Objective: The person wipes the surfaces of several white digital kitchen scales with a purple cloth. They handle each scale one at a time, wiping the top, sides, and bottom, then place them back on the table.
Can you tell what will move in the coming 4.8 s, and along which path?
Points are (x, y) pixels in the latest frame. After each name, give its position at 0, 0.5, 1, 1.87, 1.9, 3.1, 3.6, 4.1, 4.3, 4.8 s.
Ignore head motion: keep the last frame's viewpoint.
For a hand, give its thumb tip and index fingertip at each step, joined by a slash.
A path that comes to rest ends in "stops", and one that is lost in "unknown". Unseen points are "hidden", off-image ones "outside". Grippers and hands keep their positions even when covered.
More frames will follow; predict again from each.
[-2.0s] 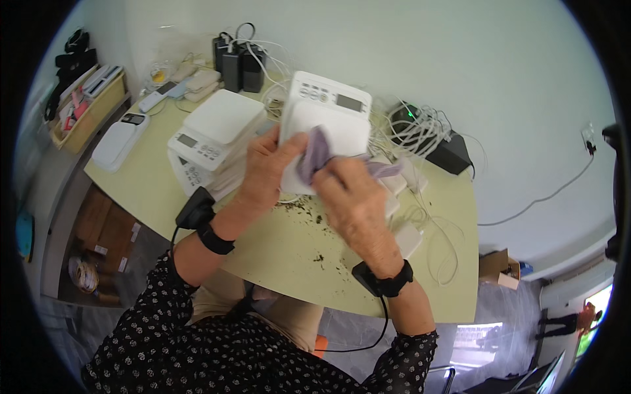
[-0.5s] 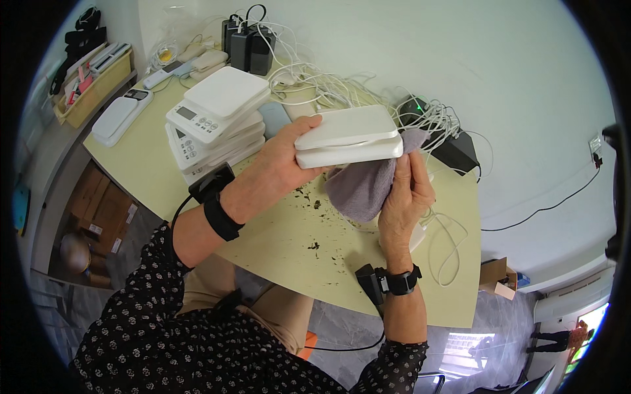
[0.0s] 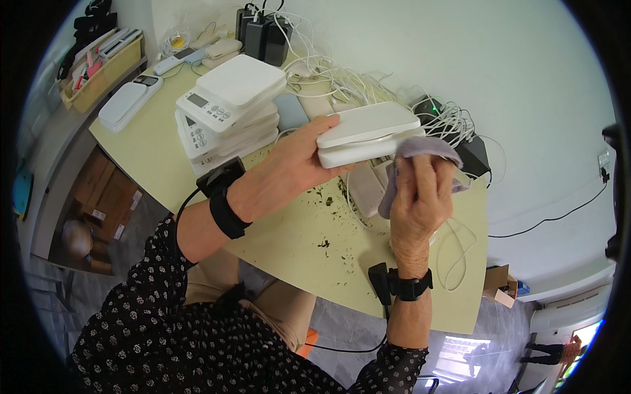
white digital kitchen scale: (370, 134) (357, 108) (386, 119) (389, 155) (389, 154) (374, 124) (368, 128) (346, 96) (355, 120) (345, 121)
purple cloth: (414, 163) (349, 176) (395, 170) (400, 189) (396, 189) (381, 158) (394, 143) (376, 178) (412, 186) (367, 202)
left hand: (339, 131)/(348, 127) (346, 109)/(354, 107) (370, 150)/(369, 122) (366, 193)/(383, 149) (365, 192)/(382, 150) (343, 166)/(347, 119) (336, 168)/(350, 126) (315, 129)/(329, 91) (313, 135)/(337, 103) (313, 114)/(325, 110)
right hand: (405, 162)/(415, 146) (341, 192)/(334, 176) (415, 160)/(420, 146) (411, 163)/(414, 147) (402, 166)/(403, 151) (373, 157)/(364, 134) (408, 128)/(402, 101) (389, 157)/(389, 144) (438, 148)/(430, 134) (403, 148)/(399, 130)

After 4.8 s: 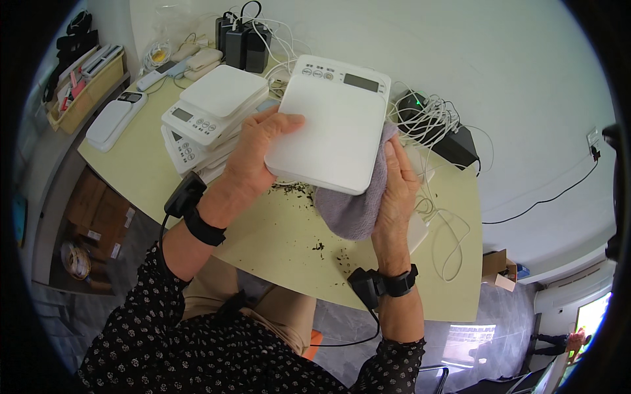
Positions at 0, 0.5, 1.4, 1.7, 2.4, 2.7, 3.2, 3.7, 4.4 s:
white digital kitchen scale: (329, 124) (324, 111) (317, 91) (347, 104) (362, 112) (357, 115) (333, 144) (331, 142) (335, 102)
purple cloth: (357, 202) (344, 187) (365, 183) (383, 191) (375, 193) (374, 197) (363, 205) (359, 206) (367, 181)
left hand: (297, 120)/(308, 114) (289, 110)/(305, 109) (302, 113)/(307, 94) (316, 134)/(321, 97) (331, 158)/(332, 109) (334, 151)/(333, 118) (301, 107)/(307, 121) (303, 109)/(312, 113) (333, 95)/(329, 81)
right hand: (389, 146)/(384, 128) (382, 153)/(385, 131) (394, 147)/(388, 138) (420, 144)/(406, 137) (419, 143)/(398, 133) (412, 144)/(390, 137) (395, 143)/(374, 147) (398, 143)/(381, 142) (404, 141)/(387, 142)

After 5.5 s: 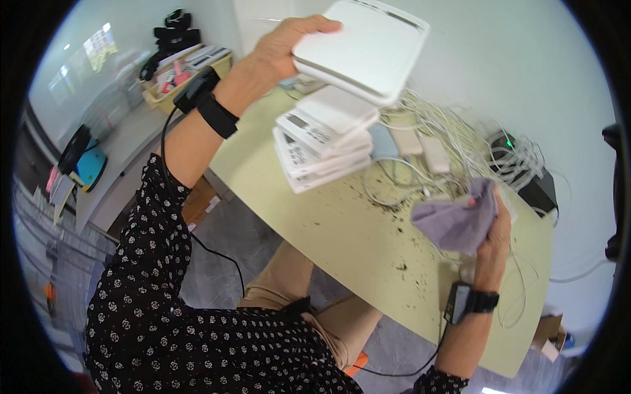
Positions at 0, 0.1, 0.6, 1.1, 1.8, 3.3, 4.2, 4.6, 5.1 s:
white digital kitchen scale: (361, 49) (301, 30) (205, 97) (214, 107) stops
white digital kitchen scale: (328, 117) (328, 117) (328, 117) (328, 117) (328, 117) (328, 119) (344, 101) (407, 220) (396, 217)
purple cloth: (457, 219) (458, 219) (460, 225) (464, 230) (463, 228) (482, 218) (476, 217) (497, 212) (435, 193)
left hand: (332, 25)/(339, 28) (270, 16)/(280, 19) (190, 87)/(197, 87) (201, 94)/(205, 97) (206, 98)/(204, 103) (328, 101)/(313, 104) (346, 63)/(350, 71) (417, 173)/(425, 177) (412, 179)/(418, 181)
right hand: (495, 184)/(482, 183) (495, 186)/(483, 186) (495, 190)/(484, 190) (498, 196)/(486, 195) (495, 194)/(480, 194) (518, 191)/(506, 185) (513, 188)/(501, 183) (511, 190)/(503, 181) (435, 202)/(437, 186)

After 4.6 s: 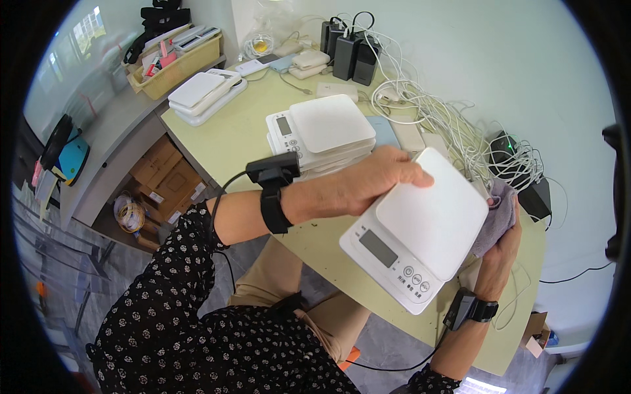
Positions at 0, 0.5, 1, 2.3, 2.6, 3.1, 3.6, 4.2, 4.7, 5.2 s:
white digital kitchen scale: (416, 229) (400, 223) (397, 225) (404, 231) stops
purple cloth: (496, 217) (441, 197) (441, 205) (430, 227) (421, 203) (419, 206) (421, 185) (524, 198) (490, 223) (486, 209)
left hand: (429, 179)/(433, 182) (420, 182)/(423, 183) (406, 165)/(410, 188) (410, 173)/(397, 195) (408, 170)/(396, 195) (408, 170)/(399, 190) (404, 171)/(409, 188) stops
right hand: (511, 196)/(504, 186) (440, 207)/(444, 191) (430, 214)/(432, 205) (411, 252)/(404, 244) (384, 222)/(382, 216) (415, 228)/(409, 217) (418, 187)/(417, 177) (563, 181)/(559, 173) (482, 231)/(500, 203) (485, 209)/(494, 183)

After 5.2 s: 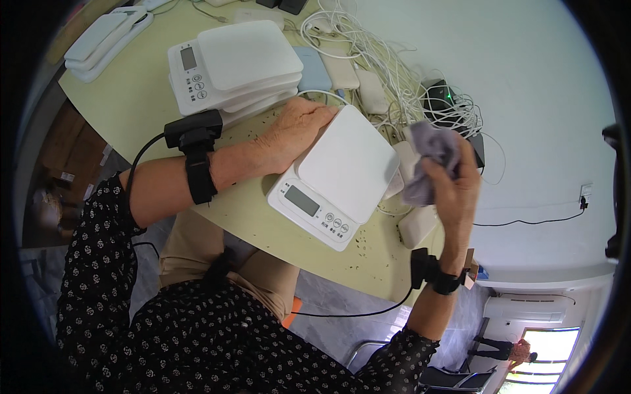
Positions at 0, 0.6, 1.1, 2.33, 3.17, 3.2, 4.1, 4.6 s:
purple cloth: (431, 161) (374, 142) (369, 147) (366, 208) (396, 203) (398, 200) (376, 226) (370, 175)
left hand: (336, 109)/(342, 125) (336, 116)/(337, 133) (337, 116)/(332, 138) stops
right hand: (430, 160)/(442, 135) (346, 150)/(344, 142) (358, 120)/(359, 114) (350, 222)/(344, 209) (393, 193)/(392, 184) (397, 185)/(397, 176) (376, 215)/(373, 206) (338, 206)/(335, 198)

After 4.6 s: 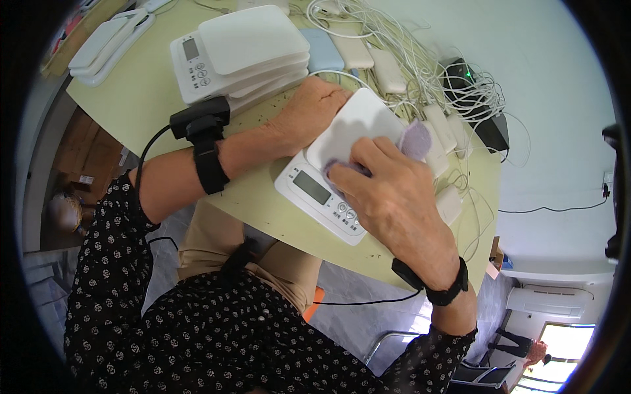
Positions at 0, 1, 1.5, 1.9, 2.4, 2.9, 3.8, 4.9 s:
purple cloth: (389, 156) (398, 139) (412, 163) (373, 137) (367, 141) (364, 145) (414, 221) (401, 205)
left hand: (352, 90)/(345, 115) (353, 95)/(342, 117) (355, 97)/(344, 119) (357, 98)/(345, 118) (357, 93)/(357, 116) (354, 94)/(352, 115) (351, 92)/(357, 108) (359, 112)/(361, 104)
right hand: (357, 190)/(352, 181) (390, 114)/(389, 109) (409, 135)/(406, 128) (365, 122)/(360, 113) (344, 158)/(331, 148) (332, 164)/(325, 150) (414, 210)/(410, 198) (396, 208)/(389, 200)

